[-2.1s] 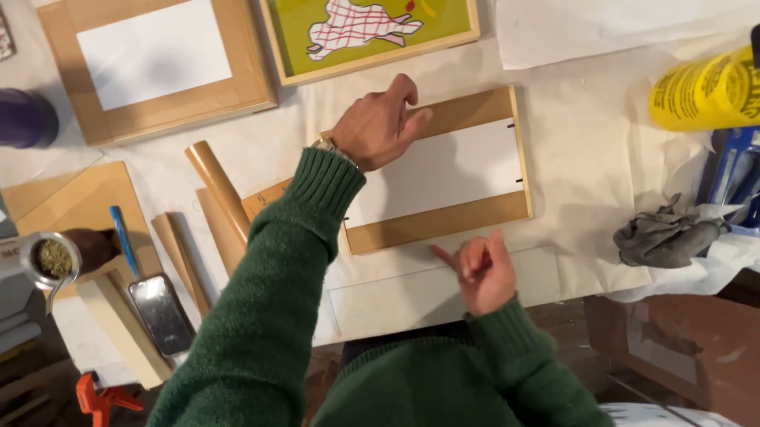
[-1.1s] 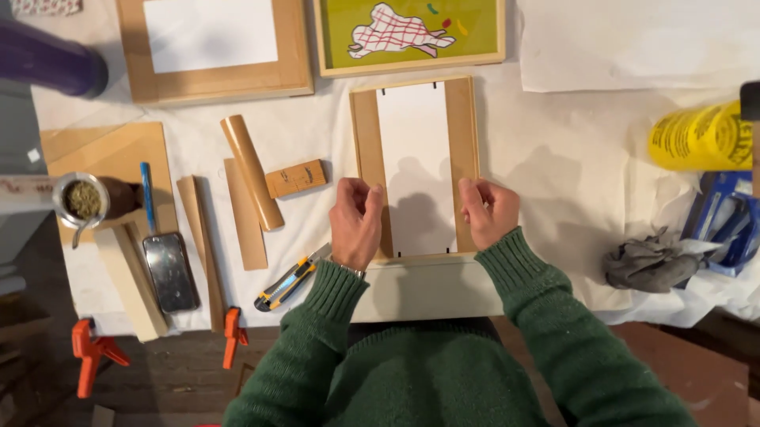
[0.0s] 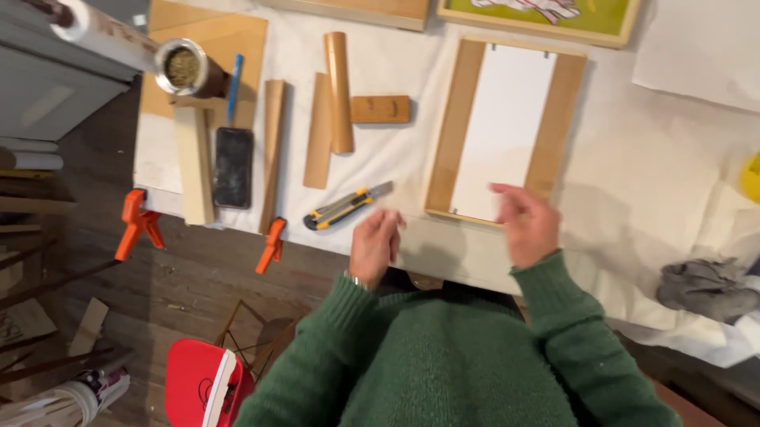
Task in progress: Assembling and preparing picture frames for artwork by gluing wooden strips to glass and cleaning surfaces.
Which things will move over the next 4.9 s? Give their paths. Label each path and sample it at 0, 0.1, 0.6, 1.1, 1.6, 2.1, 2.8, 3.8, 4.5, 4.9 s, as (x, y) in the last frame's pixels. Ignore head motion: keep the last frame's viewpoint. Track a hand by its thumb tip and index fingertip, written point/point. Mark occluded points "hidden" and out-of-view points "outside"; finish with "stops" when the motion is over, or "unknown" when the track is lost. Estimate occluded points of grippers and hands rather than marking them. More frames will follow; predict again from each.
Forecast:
flat brown paper tape strip: (319, 132) (319, 132) (317, 124) (395, 217) (451, 238) (470, 239) stops
yellow and black utility knife: (346, 208) (346, 208) (346, 208) (346, 208) (340, 190) (347, 225) (425, 217) (420, 244) (384, 229) (380, 226)
black foam brush with wooden handle: outside outside outside outside outside outside outside hidden (481, 256) (552, 271)
left hand: (394, 212)/(403, 227) (378, 238)/(383, 261) (314, 277)/(325, 289) (306, 255)/(307, 254) (328, 209)/(330, 178) (335, 239)/(349, 218) (412, 235)/(424, 204) (403, 265)/(418, 243) (367, 238)/(378, 232) (357, 235)/(369, 230)
right hand: (511, 198)/(499, 189) (426, 209)/(426, 187) (302, 188)/(308, 164) (437, 215)/(440, 204) (506, 245)/(509, 240) (583, 266)/(595, 265) outside unknown

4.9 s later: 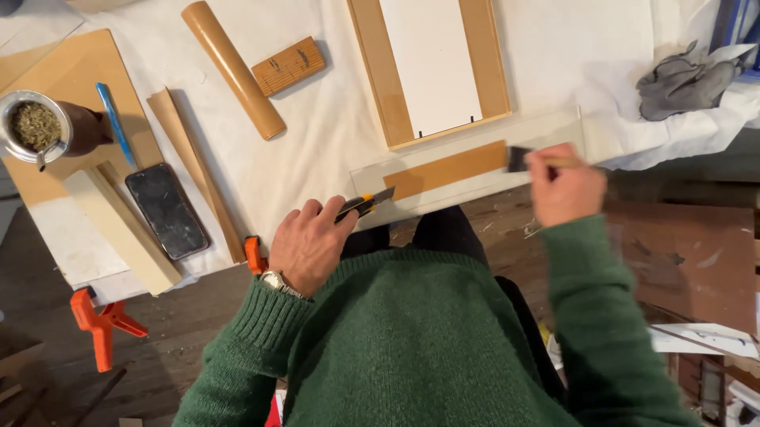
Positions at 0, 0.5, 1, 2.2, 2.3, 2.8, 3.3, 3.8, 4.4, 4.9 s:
yellow and black utility knife: (355, 208) (354, 207) (354, 206) (314, 193) (316, 192) (317, 194) (316, 191) (317, 189) (312, 190) (308, 189)
black foam brush with wooden handle: (543, 160) (518, 150) (558, 144) (431, 204) (489, 179) (466, 178) (458, 178) (379, 226) (400, 228) (652, 164)
left hand: (338, 230)/(347, 219) (333, 229)/(349, 205) (331, 229)/(349, 201) (314, 221)/(293, 187) (315, 221)/(295, 188) (315, 221)/(295, 186) (317, 219)/(296, 186) (319, 218)/(299, 186) (320, 217)/(298, 186) (316, 219)/(287, 185)
right hand: (527, 155)/(536, 157) (515, 153)/(520, 148) (534, 150)/(537, 147) (421, 207)/(431, 206) (462, 183)/(474, 187) (439, 184)/(451, 185) (459, 169)/(457, 174) (386, 221)/(391, 216) (404, 223)/(409, 220) (663, 156)/(671, 160)

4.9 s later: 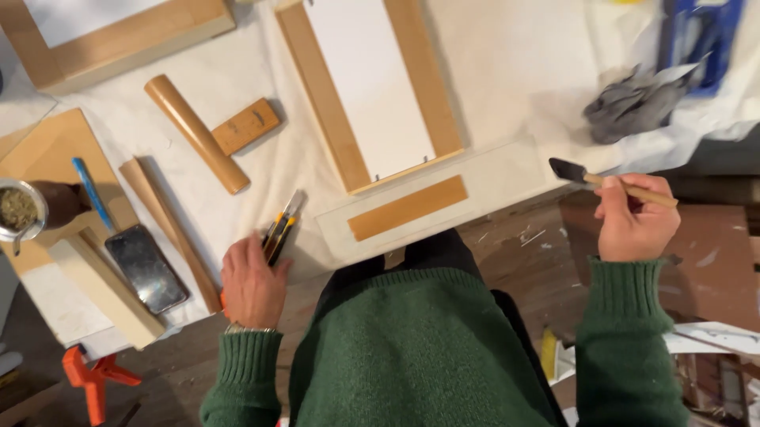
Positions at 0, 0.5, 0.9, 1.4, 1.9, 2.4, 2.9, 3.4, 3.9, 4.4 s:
flat brown paper tape strip: (407, 208) (407, 208) (407, 208) (407, 208) (407, 208) (423, 210) (424, 212) (424, 185) (421, 164) (425, 164)
black foam brush with wooden handle: (608, 183) outside outside outside outside outside outside outside hidden hidden
left hand: (287, 260)/(255, 232) (323, 240)/(320, 257) (376, 243)/(374, 272) (375, 242)/(372, 267) (350, 254)/(345, 258) (359, 244)/(355, 229) (371, 254)/(381, 246) (383, 209)/(377, 208) (360, 194)/(356, 197) (362, 192)/(349, 192)
right hand: (607, 180)/(616, 182) outside outside (509, 187)/(493, 190) (493, 193)/(484, 192) (487, 199)/(479, 196) (496, 200)/(486, 198) (460, 209)/(463, 184) (467, 148)/(476, 135) (472, 148)/(482, 138)

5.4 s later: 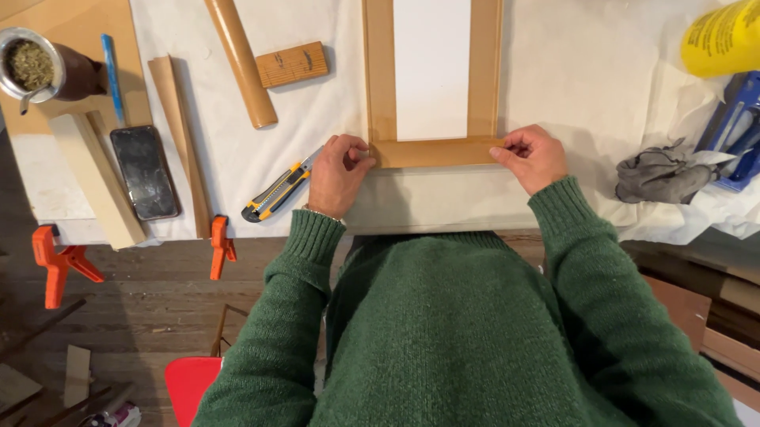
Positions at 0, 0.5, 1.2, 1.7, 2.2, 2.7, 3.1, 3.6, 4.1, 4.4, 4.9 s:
left hand: (371, 163)/(363, 152) (374, 163)/(364, 150) (361, 160)/(352, 156) (417, 223)/(408, 172) (421, 216)/(400, 168) (496, 221)/(487, 172) (491, 215)/(481, 165) (495, 217)/(480, 165) (493, 217)/(479, 165) (486, 216)/(476, 164) (352, 210)/(309, 161)
right hand: (494, 153)/(505, 149) (496, 150)/(507, 146) (497, 148)/(508, 144) (497, 148)/(506, 145) (497, 148)/(507, 145) (499, 145)/(507, 144) (498, 144)/(507, 142) (491, 138)/(523, 118) (514, 175)/(536, 143) (494, 188)/(499, 145) (465, 180)/(495, 134)

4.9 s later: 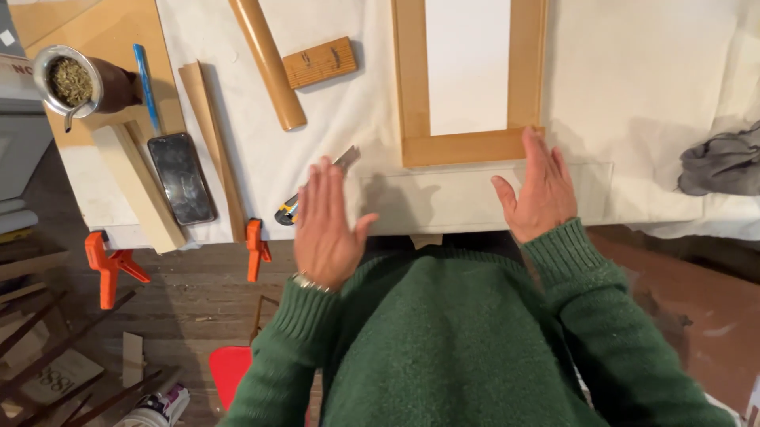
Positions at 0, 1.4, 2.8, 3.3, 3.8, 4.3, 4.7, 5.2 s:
flat brown paper tape strip: (471, 148) (464, 140) (451, 156) stops
left hand: (380, 216)/(335, 168) (334, 202)/(324, 186) (388, 167)/(375, 169) (383, 166)/(372, 175) (377, 161)/(370, 175) (362, 206)/(355, 214) (335, 210)/(327, 214) (317, 202)/(310, 204)
right hand: (497, 181)/(531, 132) (384, 124)/(402, 116) (612, 190)/(630, 180) (657, 182)/(673, 172) (576, 197)/(588, 169) (492, 183)/(529, 130) (486, 182)/(531, 137) (473, 178)/(524, 138)

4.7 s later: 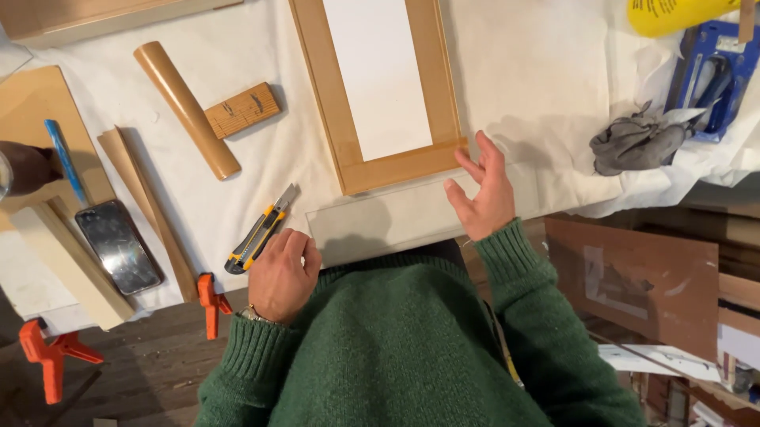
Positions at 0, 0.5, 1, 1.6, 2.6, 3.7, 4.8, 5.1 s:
wooden picture frame with white backing: (378, 82) (378, 82) (378, 82) (378, 82) (378, 82) (429, 90) (402, 97) (402, 97)
left hand: (312, 244)/(304, 249) (292, 240)/(285, 243) (293, 241)/(287, 244) (289, 247)/(281, 250) (308, 133)/(297, 97) outside (257, 136)/(239, 114) (295, 136)/(266, 120)
right hand: (450, 187)/(481, 138) (437, 185)/(474, 140) (447, 182)/(464, 160) (350, 196)/(355, 193) (542, 36)/(487, 32) (458, 144)/(441, 149) (505, 129)/(491, 140) (534, 52)/(542, 34)

